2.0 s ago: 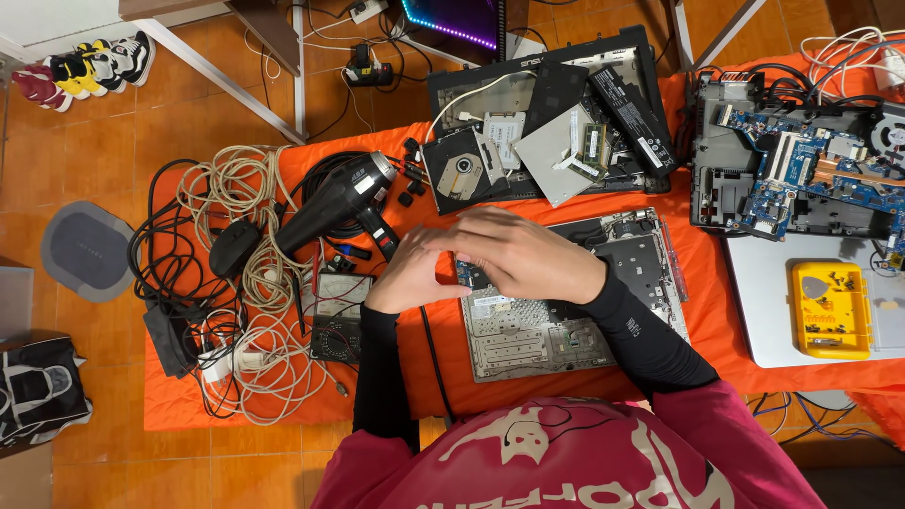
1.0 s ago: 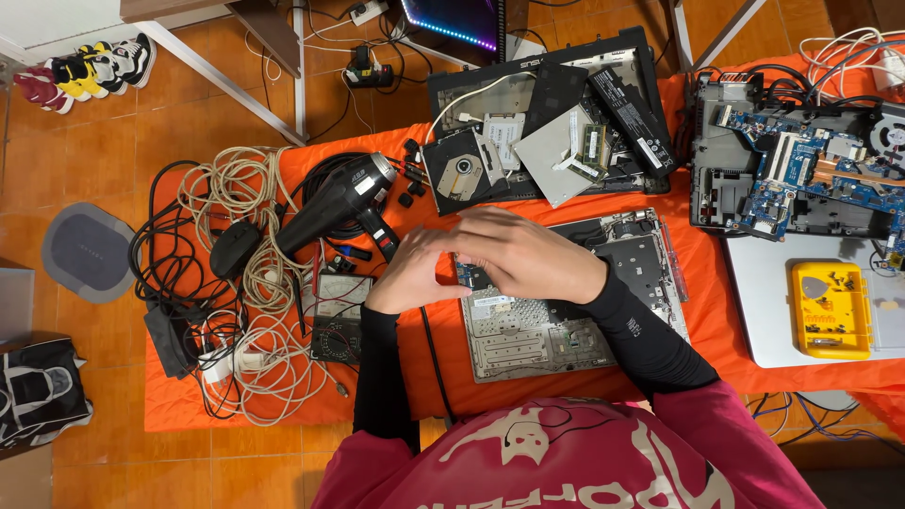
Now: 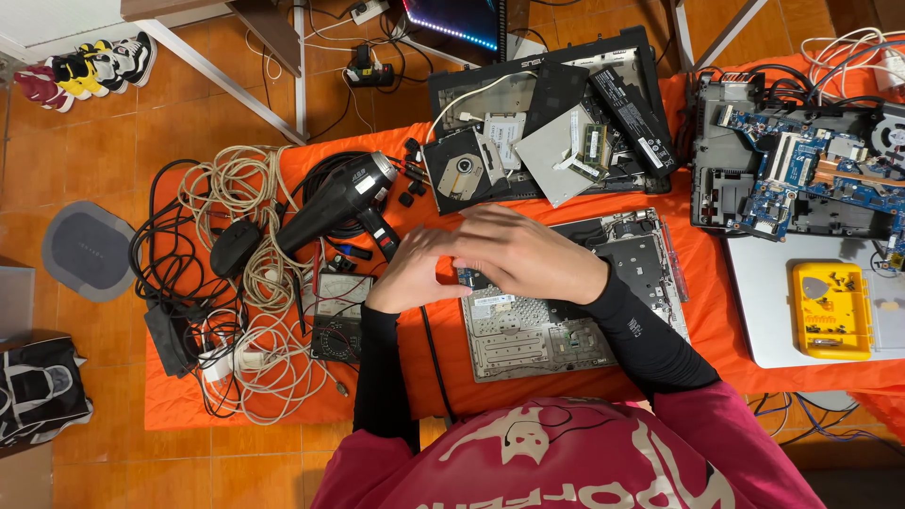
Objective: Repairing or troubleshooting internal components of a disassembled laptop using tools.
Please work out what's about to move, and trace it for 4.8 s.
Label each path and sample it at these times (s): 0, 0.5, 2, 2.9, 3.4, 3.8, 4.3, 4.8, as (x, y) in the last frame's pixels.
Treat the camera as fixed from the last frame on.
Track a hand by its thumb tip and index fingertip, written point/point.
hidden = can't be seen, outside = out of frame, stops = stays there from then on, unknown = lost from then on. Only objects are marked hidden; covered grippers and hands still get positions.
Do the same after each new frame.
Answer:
right hand: (463, 271)/(430, 252) (470, 273)/(431, 257) (465, 276)/(435, 252) (469, 268)/(432, 248) (474, 268)/(435, 254) (472, 272)/(438, 255) (485, 267)/(442, 255) (465, 268)/(434, 245)

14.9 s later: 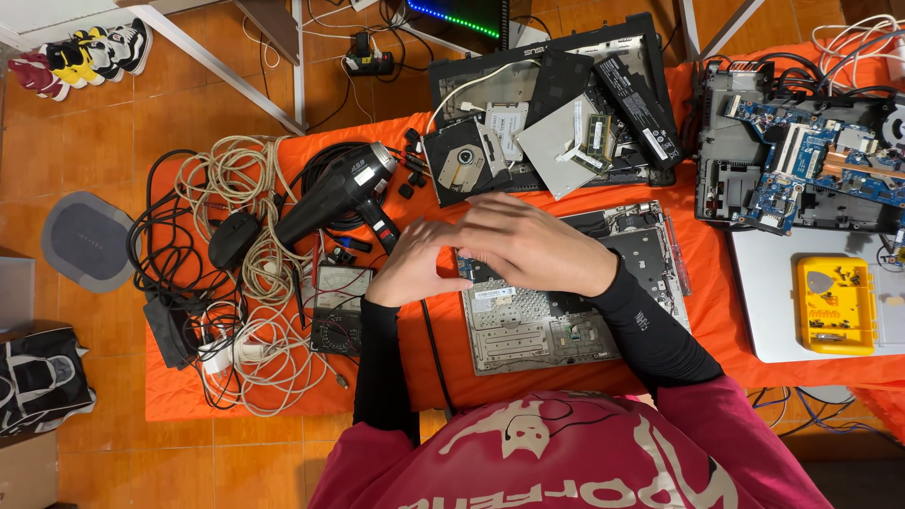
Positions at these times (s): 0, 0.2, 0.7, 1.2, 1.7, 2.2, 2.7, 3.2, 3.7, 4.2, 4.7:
yellow and red screwdriver: (462, 249) (462, 249) (463, 248) hidden hidden hidden hidden hidden (461, 242) (484, 242) (475, 252)
right hand: (471, 261)/(435, 240) (466, 262)/(438, 234) (466, 261)/(440, 235) (480, 259)/(435, 244) (479, 264)/(437, 248) (478, 265)/(437, 248) (472, 266)/(434, 244) (462, 268)/(437, 241) (459, 260)/(437, 234) (480, 256)/(470, 229) (479, 260)/(473, 238)

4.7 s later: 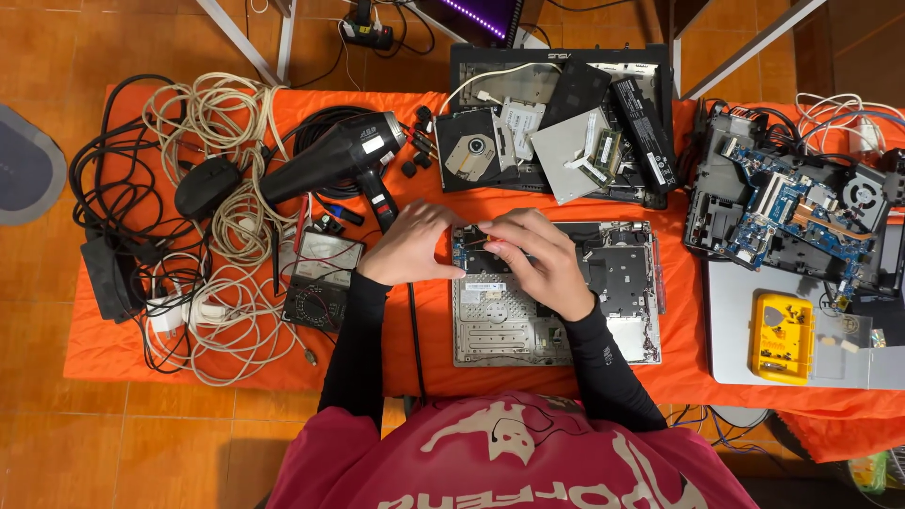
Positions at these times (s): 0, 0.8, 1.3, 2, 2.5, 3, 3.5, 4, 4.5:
yellow and red screwdriver: (488, 239) (499, 231) (519, 218) (629, 220) (898, 353) outside outside (893, 378) (851, 357)
left hand: (460, 276)/(457, 225) (462, 275)/(455, 224) (462, 271)/(455, 225) (458, 276)/(465, 228) (470, 253)/(476, 204) (473, 248)/(476, 199) (471, 249)/(472, 200) (456, 252)/(452, 202) (448, 252)/(442, 221)
right hand: (491, 248)/(489, 225) (506, 237)/(505, 216) (528, 228)/(535, 207) (639, 225)/(666, 208) outside outside outside unknown

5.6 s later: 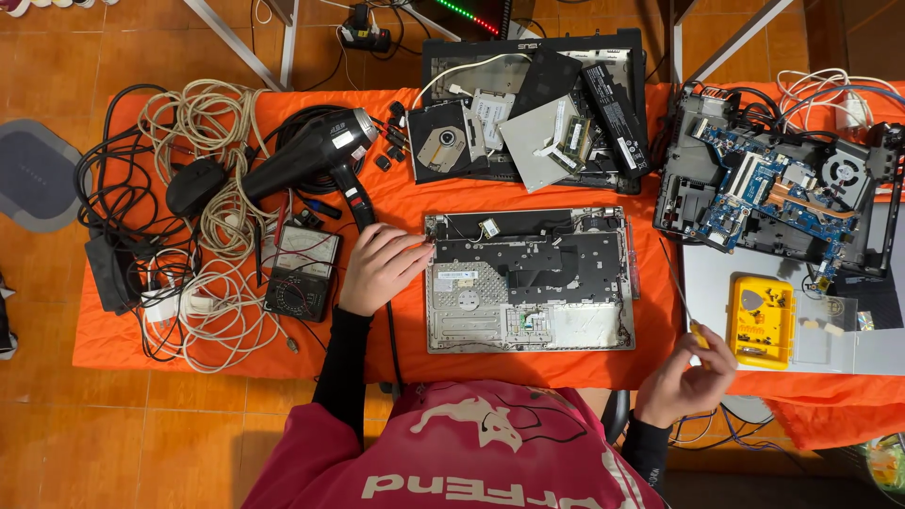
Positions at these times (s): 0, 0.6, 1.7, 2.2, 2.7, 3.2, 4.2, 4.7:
yellow and red screwdriver: (696, 334) (652, 318) (604, 296) stops
small blue circuit board: (430, 249) (431, 175) (454, 173) (463, 181) (458, 180) (459, 181) (465, 182) (466, 185)
left hand: (428, 257)/(427, 248) (443, 182)/(440, 179) (423, 169)/(434, 164) (439, 174)/(447, 168) (448, 180)/(450, 159) (451, 182)/(454, 160) (453, 186)/(462, 158) (452, 187)/(463, 162)
right hand: (696, 340)/(704, 352) (651, 329)/(651, 324) (477, 209)/(484, 185) (472, 197)/(476, 192) (468, 201)/(472, 190) (463, 209)/(466, 197) (461, 213)/(472, 174) (460, 214)/(473, 172)

